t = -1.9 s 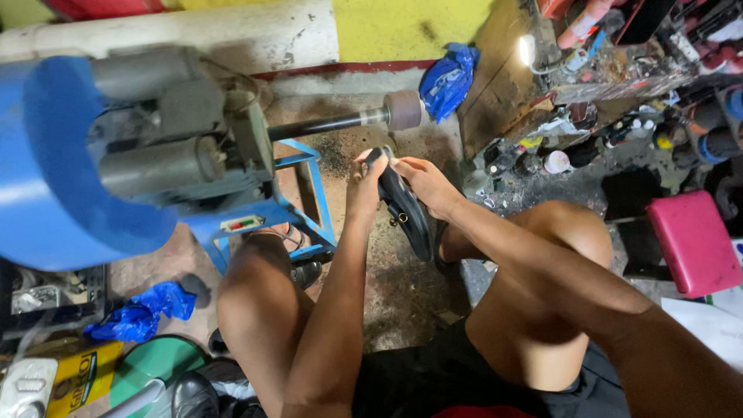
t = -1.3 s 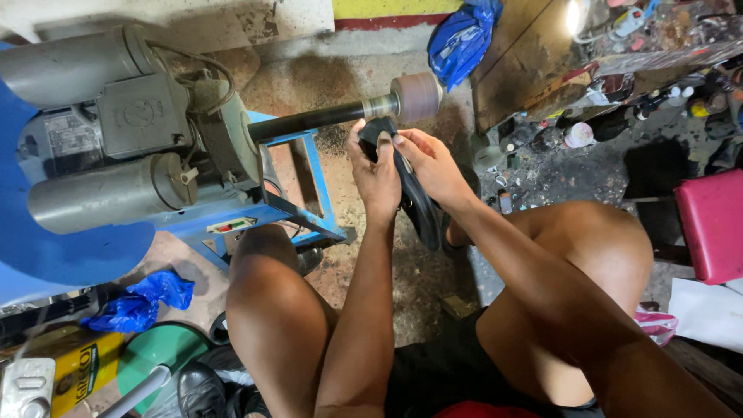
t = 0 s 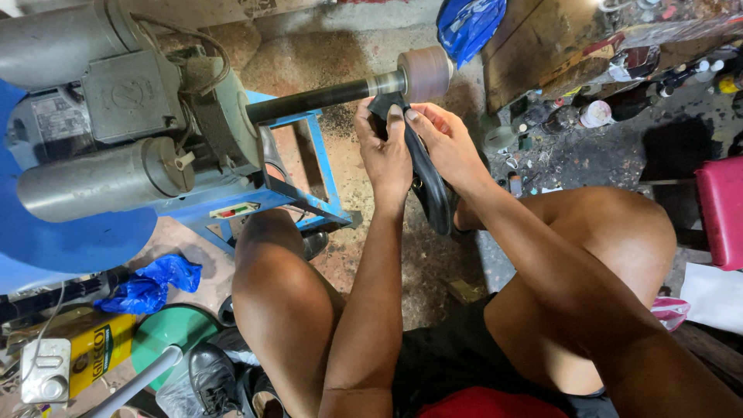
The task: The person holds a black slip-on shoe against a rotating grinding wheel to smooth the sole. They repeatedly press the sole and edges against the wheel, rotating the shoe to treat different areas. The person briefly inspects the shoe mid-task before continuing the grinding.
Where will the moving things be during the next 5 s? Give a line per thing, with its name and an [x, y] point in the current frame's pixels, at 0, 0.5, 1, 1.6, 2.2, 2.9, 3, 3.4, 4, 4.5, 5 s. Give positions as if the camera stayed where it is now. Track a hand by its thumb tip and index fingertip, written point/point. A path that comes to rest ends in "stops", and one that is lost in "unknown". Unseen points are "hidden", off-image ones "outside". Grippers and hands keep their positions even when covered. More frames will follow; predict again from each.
black slip-on shoe: [423, 168] [421, 169] [422, 169] [418, 169] [420, 165] [417, 161] [417, 161] [416, 160] [411, 155] stops
left hand: [395, 110]/[379, 95] [395, 114]/[378, 97] [397, 117]/[377, 98] [389, 113]/[371, 98] [392, 110]/[376, 93] [398, 125]/[376, 99] [399, 128]/[376, 100] [403, 132]/[376, 102] [394, 124]/[371, 97] [396, 124]/[371, 97] [401, 130]/[374, 97]
right hand: [410, 113]/[398, 119] [410, 118]/[397, 117] [412, 121]/[398, 114] [405, 116]/[395, 117] [410, 113]/[399, 113] [415, 126]/[404, 113] [416, 129]/[404, 114] [417, 133]/[405, 114] [404, 114]/[393, 115] [407, 115]/[398, 116] [412, 120]/[400, 112]

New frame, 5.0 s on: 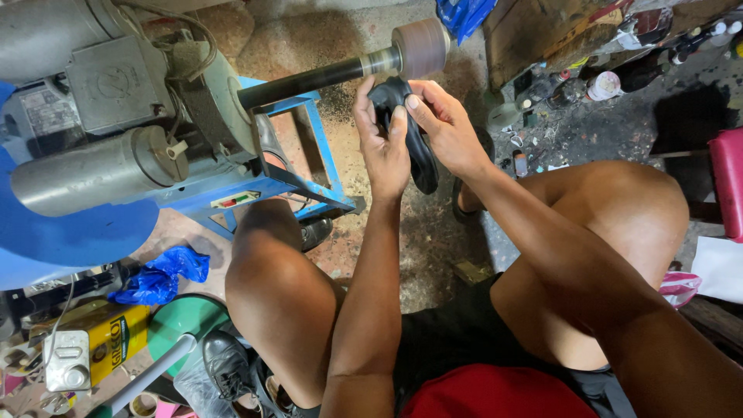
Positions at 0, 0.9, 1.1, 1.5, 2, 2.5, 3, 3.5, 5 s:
black slip-on shoe: [412, 136] [414, 142] [414, 141] [413, 139] [410, 136] [410, 136] [395, 122] [389, 115] [387, 90]
left hand: [400, 110]/[371, 77] [391, 101]/[363, 79] [392, 99]/[367, 78] [393, 102]/[369, 77] [399, 109]/[368, 77] [402, 114]/[370, 78] [375, 118]/[359, 92] [377, 104]/[381, 110] [376, 81]/[384, 79]
right hand: [410, 99]/[398, 91] [404, 94]/[392, 96] [406, 92]/[393, 94] [408, 96]/[394, 95] [411, 102]/[398, 92] [415, 109]/[400, 94] [406, 121]/[397, 91] [403, 126]/[391, 88] [395, 86]/[391, 91]

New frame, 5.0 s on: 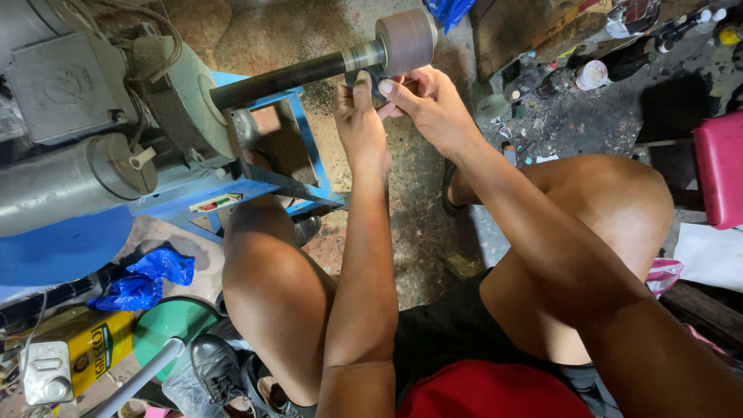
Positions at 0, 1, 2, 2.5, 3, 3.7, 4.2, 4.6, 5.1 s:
left hand: [361, 74]/[369, 72] [369, 86]/[376, 81] [363, 77]/[372, 75] [368, 84]/[374, 80] [369, 89]/[378, 85] [372, 95]/[375, 90] [358, 74]/[364, 70] [360, 74]/[367, 70] [368, 90]/[372, 84]
right hand: [381, 81]/[377, 85] [392, 96]/[386, 86] [385, 82]/[377, 77] [391, 92]/[384, 84] [393, 100]/[386, 83] [394, 87]/[384, 78] [378, 81]/[373, 76] [383, 86]/[374, 73] [388, 94]/[384, 79]

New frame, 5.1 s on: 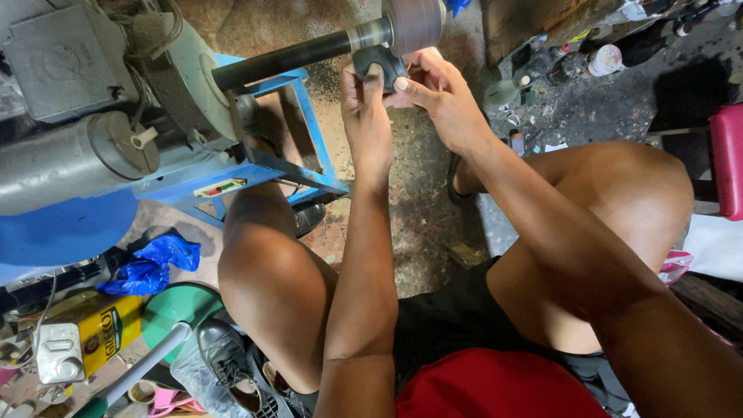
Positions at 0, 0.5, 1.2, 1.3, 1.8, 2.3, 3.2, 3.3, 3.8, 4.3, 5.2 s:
left hand: [374, 73]/[378, 66] [367, 57]/[373, 53] [366, 45]/[367, 42] [366, 46]/[365, 40] [368, 50]/[373, 43] [368, 60]/[379, 58] [362, 61]/[370, 61] [361, 58]/[368, 59] [363, 46]/[362, 32] [365, 52]/[371, 45] [369, 61]/[381, 66]
right hand: [394, 76]/[390, 61] [381, 86]/[383, 66] [378, 63]/[380, 55] [379, 64]/[380, 53] [385, 71]/[385, 53] [390, 89]/[390, 62] [384, 77]/[380, 62] [381, 71]/[377, 58] [379, 61]/[378, 51] [383, 69]/[384, 54] [394, 86]/[391, 63]

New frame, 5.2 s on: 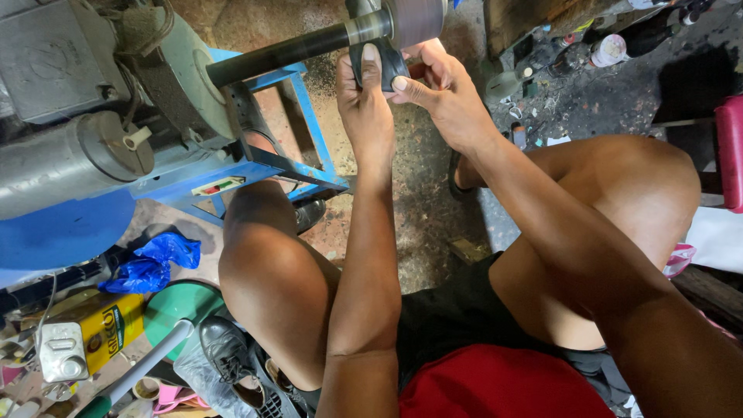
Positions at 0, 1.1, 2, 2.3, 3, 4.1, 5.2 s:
left hand: [368, 55]/[381, 60] [360, 54]/[370, 54] [364, 45]/[370, 35] [372, 57]/[379, 59] [360, 41]/[371, 47] [361, 40]/[368, 33] [364, 44]/[375, 38]
right hand: [394, 80]/[391, 56] [388, 67]/[381, 51] [393, 62]/[385, 47] [393, 65]/[389, 51] [381, 72]/[376, 59] [386, 61]/[390, 61] [392, 64]/[392, 57]

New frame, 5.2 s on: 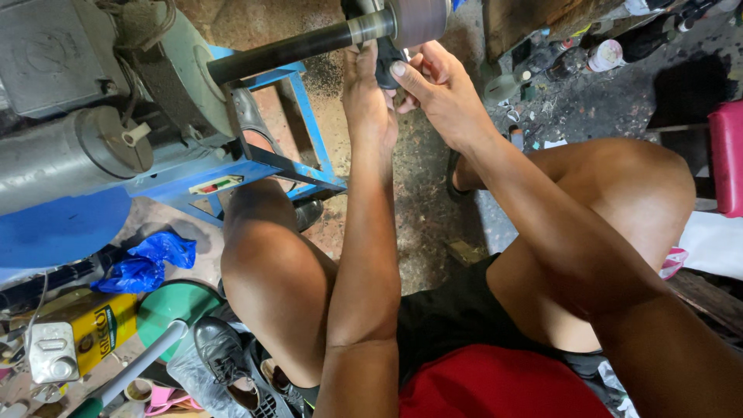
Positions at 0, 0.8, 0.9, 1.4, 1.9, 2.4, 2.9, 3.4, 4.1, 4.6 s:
black slip-on shoe: [383, 46] [389, 58] [390, 57] [385, 56] [388, 57] [389, 61] [386, 59] [384, 58] [389, 63] [388, 68]
left hand: [365, 45]/[376, 39] [370, 50]/[378, 43] [369, 54]/[379, 51] [366, 48]/[374, 56] [369, 50]/[378, 53] [372, 54]/[381, 57] [363, 56]/[373, 54] [363, 48]/[372, 36] [368, 56]/[379, 52] [371, 65]/[382, 59]
right hand: [393, 64]/[393, 58] [400, 78]/[396, 58] [400, 81]/[398, 59] [398, 70]/[391, 59] [402, 68]/[397, 58] [405, 75]/[402, 56] [396, 68]/[389, 56] [395, 60]/[395, 55] [404, 75]/[400, 59] [411, 78]/[398, 62]

